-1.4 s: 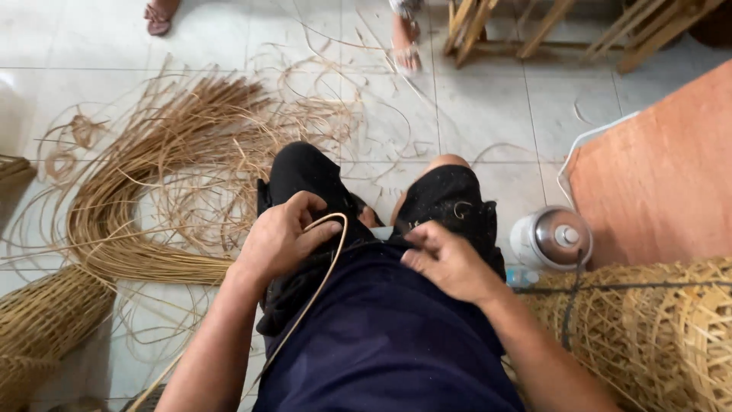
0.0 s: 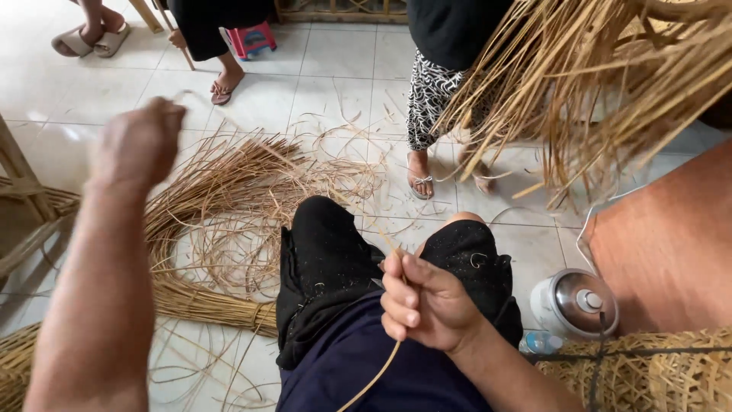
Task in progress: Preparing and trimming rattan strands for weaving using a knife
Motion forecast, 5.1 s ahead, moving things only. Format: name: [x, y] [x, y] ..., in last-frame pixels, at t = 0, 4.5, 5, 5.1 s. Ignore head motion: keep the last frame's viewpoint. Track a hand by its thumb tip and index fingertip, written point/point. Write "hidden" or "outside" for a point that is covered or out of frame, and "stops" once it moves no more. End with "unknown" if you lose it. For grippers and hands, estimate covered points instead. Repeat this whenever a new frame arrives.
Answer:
long thin rattan strand: [404, 286] [263, 222] [297, 250] [306, 255]
left hand: [179, 107]/[173, 125] [168, 222]/[160, 234] [288, 255]/[270, 247] [293, 260]/[280, 249]
right hand: [412, 255]/[396, 268] [309, 273]/[307, 237] [419, 241]/[405, 239] [419, 254]/[406, 253]

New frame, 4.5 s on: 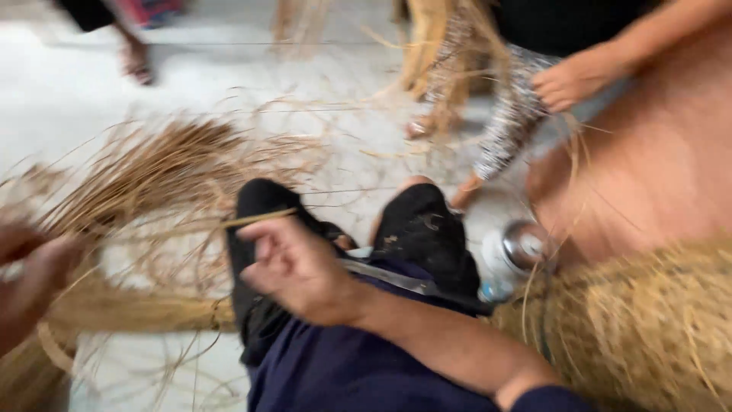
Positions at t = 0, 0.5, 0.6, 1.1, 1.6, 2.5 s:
long thin rattan strand: [194, 227] [236, 253] [246, 257] [342, 273] [323, 266] [345, 218]
knife with a narrow steel blade: [395, 280] [395, 280] [395, 280] [395, 280] [373, 297] [422, 240]
left hand: [79, 244]/[72, 258] [225, 260]/[203, 254] [232, 265]/[216, 255] [333, 286]/[339, 280] [309, 268]/[326, 280] [343, 229]/[337, 235]
right hand: [252, 276]/[245, 237] [366, 223]/[352, 222] [368, 237]/[355, 237] [380, 263]/[370, 259] [387, 318]/[374, 297] [434, 289]/[409, 257]

